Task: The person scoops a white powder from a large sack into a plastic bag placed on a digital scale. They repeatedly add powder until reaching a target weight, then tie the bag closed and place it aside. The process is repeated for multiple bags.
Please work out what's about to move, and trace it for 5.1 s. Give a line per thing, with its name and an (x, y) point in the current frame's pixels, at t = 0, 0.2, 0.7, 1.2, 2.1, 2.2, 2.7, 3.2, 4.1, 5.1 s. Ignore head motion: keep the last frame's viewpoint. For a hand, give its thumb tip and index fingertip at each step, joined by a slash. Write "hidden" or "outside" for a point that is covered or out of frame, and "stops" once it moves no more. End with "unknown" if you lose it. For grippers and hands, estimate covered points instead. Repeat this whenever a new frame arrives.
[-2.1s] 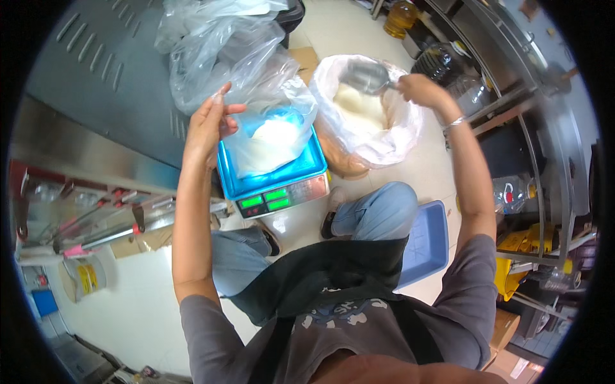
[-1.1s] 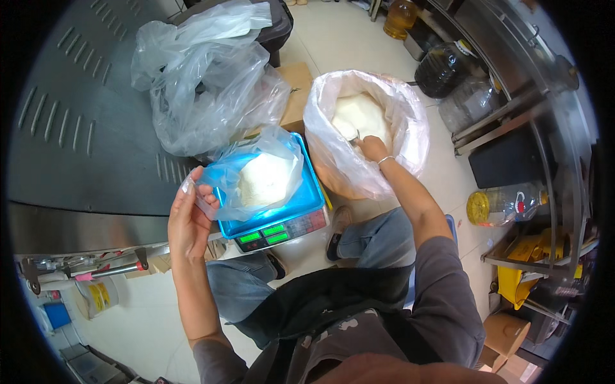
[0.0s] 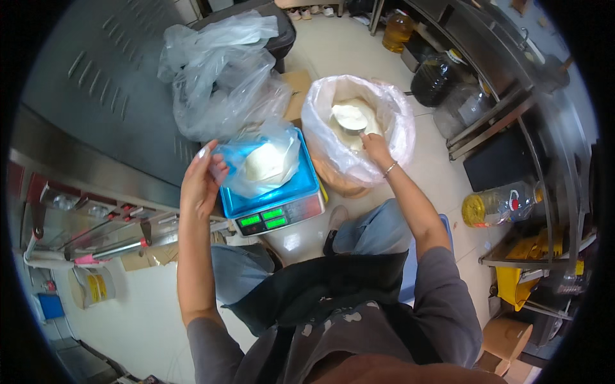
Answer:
metal scoop: (350, 118) (355, 117) (372, 116) (357, 104) (272, 154) (265, 157) (272, 139) (368, 110) (360, 127) (357, 115)
clear plastic bag of white powder: (263, 161) (262, 164) (262, 165) (262, 167) (254, 173) (254, 172) (254, 167) (263, 162) (261, 153) (264, 166)
left hand: (207, 151)/(215, 143) (211, 150)/(217, 142) (212, 147)/(219, 139) (212, 147)/(218, 138) (226, 138)/(233, 131) (226, 138)/(234, 131) (217, 143)/(225, 134) (213, 148)/(223, 139) (211, 149)/(221, 141) (216, 145)/(224, 137)
right hand: (361, 134)/(365, 146) (367, 136)/(370, 147) (391, 140)/(391, 148) (393, 123)/(394, 137) (292, 148)/(312, 146) (277, 148)/(297, 140) (292, 126)/(292, 110) (378, 117)/(389, 116) (364, 127)/(370, 133) (371, 140)/(372, 145)

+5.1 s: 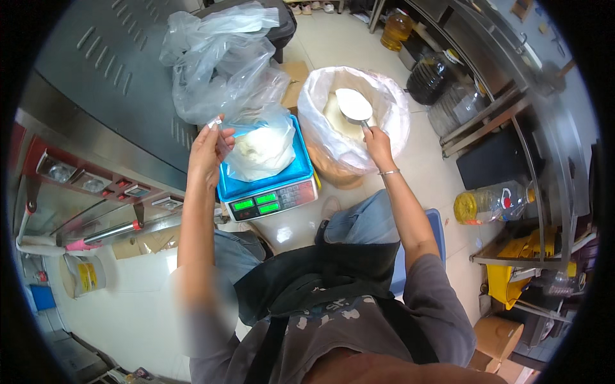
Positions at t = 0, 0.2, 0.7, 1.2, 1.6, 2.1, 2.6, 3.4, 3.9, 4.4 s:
metal scoop: (354, 106) (357, 107) (314, 92) (272, 140) (264, 140) (286, 132) (273, 134) (262, 118) (359, 96) (335, 124)
clear plastic bag of white powder: (260, 148) (259, 150) (257, 146) (249, 156) (250, 154) (249, 158) (249, 159) (253, 157) (255, 153) (263, 132)
left hand: (215, 125)/(223, 118) (212, 127)/(219, 120) (215, 122)/(221, 116) (216, 121)/(226, 116) (217, 121)/(227, 115) (220, 123)/(232, 118) (221, 122)/(232, 119) (220, 125)/(230, 122) (227, 128)/(237, 126) (213, 119)/(222, 118)
right hand: (366, 130)/(367, 135) (372, 132)/(373, 136) (358, 120)/(357, 128) (304, 137)/(319, 141) (291, 128)/(309, 127) (318, 121)/(329, 122) (299, 121)/(311, 118) (306, 98)/(303, 88) (388, 103)/(390, 104) (335, 128)/(340, 133)

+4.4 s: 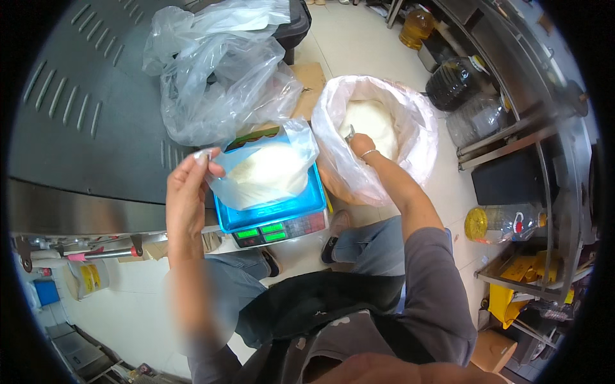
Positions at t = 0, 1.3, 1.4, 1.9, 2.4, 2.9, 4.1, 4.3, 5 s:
metal scoop: (350, 133) (378, 112) (375, 112) (272, 173) (266, 173) (274, 174) (273, 171) stops
clear plastic bag of white powder: (267, 170) (261, 185) (261, 185) (253, 199) (249, 200) (248, 202) (252, 198) stops
left hand: (204, 157)/(216, 151) (214, 155)/(220, 149) (214, 155)/(220, 148) (212, 161)/(218, 150) (215, 161)/(224, 153) (220, 161)/(229, 157) stops
right hand: (349, 139)/(355, 144) (403, 151)/(398, 149) (404, 152)/(398, 150) (328, 183)/(334, 188) (297, 167)/(318, 168) (314, 167)/(330, 167) (311, 164)/(325, 161) (312, 164)/(327, 162) (321, 162)/(337, 165)

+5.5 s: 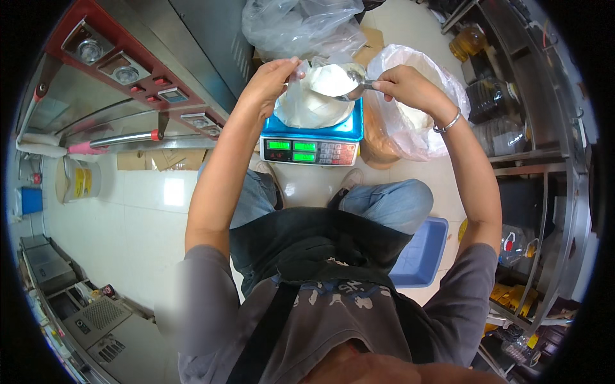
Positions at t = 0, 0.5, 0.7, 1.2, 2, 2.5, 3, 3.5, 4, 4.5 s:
metal scoop: (337, 82) (340, 82) (340, 83) (342, 84) (344, 81) (344, 81) (345, 81) (347, 83) (365, 82) (437, 96)
left hand: (297, 59)/(303, 65) (299, 57)/(300, 61) (299, 59)/(301, 63) (300, 61)/(301, 64) (291, 58)/(293, 62) (289, 58)/(291, 61) (289, 58)/(291, 61) (288, 58)/(291, 62) (287, 59)/(289, 62) (276, 66)/(280, 66)
right hand: (377, 85)/(387, 95) (380, 84)/(391, 95) (382, 86)/(392, 97) (383, 89)/(393, 100) (384, 86)/(394, 96) (386, 87)/(394, 95) (387, 86)/(396, 96) (392, 91)/(397, 101) (410, 109)/(407, 117) (458, 136)/(452, 131)

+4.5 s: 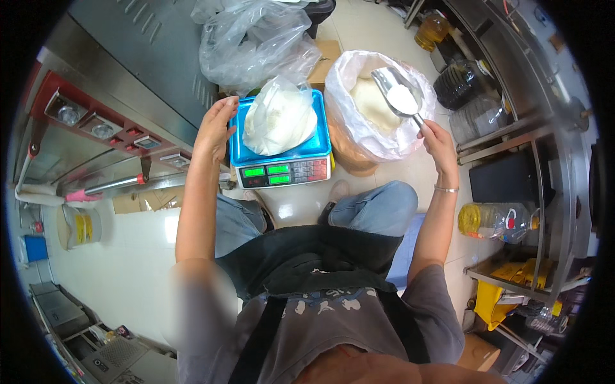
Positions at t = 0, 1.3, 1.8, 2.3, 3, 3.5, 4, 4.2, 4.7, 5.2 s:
metal scoop: (397, 93) (293, 114) (299, 114) (303, 113) (384, 101) hidden hidden hidden hidden hidden
left hand: (232, 100)/(238, 99) (217, 126)/(224, 122) (217, 126)/(224, 123) (218, 127)/(225, 123) (238, 108)/(239, 102) (275, 101)/(254, 76) (262, 99)/(262, 102) (260, 95)/(265, 100) (245, 65)/(251, 70) (266, 92)/(265, 88)
right hand: (425, 128)/(419, 125) (330, 117)/(337, 118) (346, 122)/(346, 124) (351, 122)/(350, 124) (409, 117)/(409, 117) (331, 88)/(338, 88) (300, 89)/(302, 93) (306, 89)/(308, 92) (311, 61)/(311, 73) (275, 95)/(273, 96)

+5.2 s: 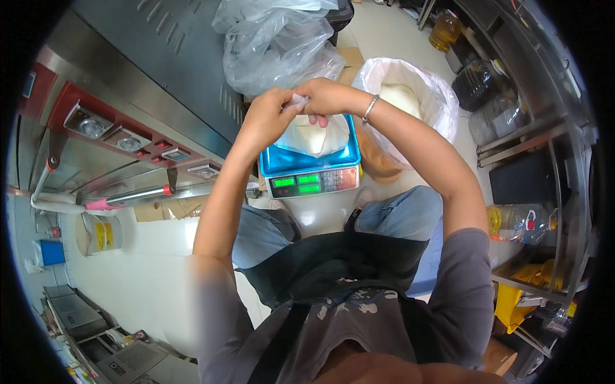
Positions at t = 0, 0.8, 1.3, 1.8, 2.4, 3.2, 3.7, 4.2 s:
clear plastic bag of white powder: (313, 133) (316, 136) (312, 135) (316, 135) (319, 136) (317, 131) (324, 173) (321, 148)
left hand: (296, 104)/(295, 100) (314, 111)/(314, 111) (322, 121)/(322, 106) (305, 108)/(306, 103) (306, 113)/(302, 109) (292, 97)/(291, 98) (280, 145)/(277, 146) (299, 131)/(294, 131)
right hand: (304, 106)/(302, 107) (325, 119)/(312, 98) (329, 108)/(322, 107) (313, 114)/(319, 118) (315, 103)/(314, 105) (324, 71)/(325, 82) (363, 86)/(369, 105) (331, 85)/(336, 98)

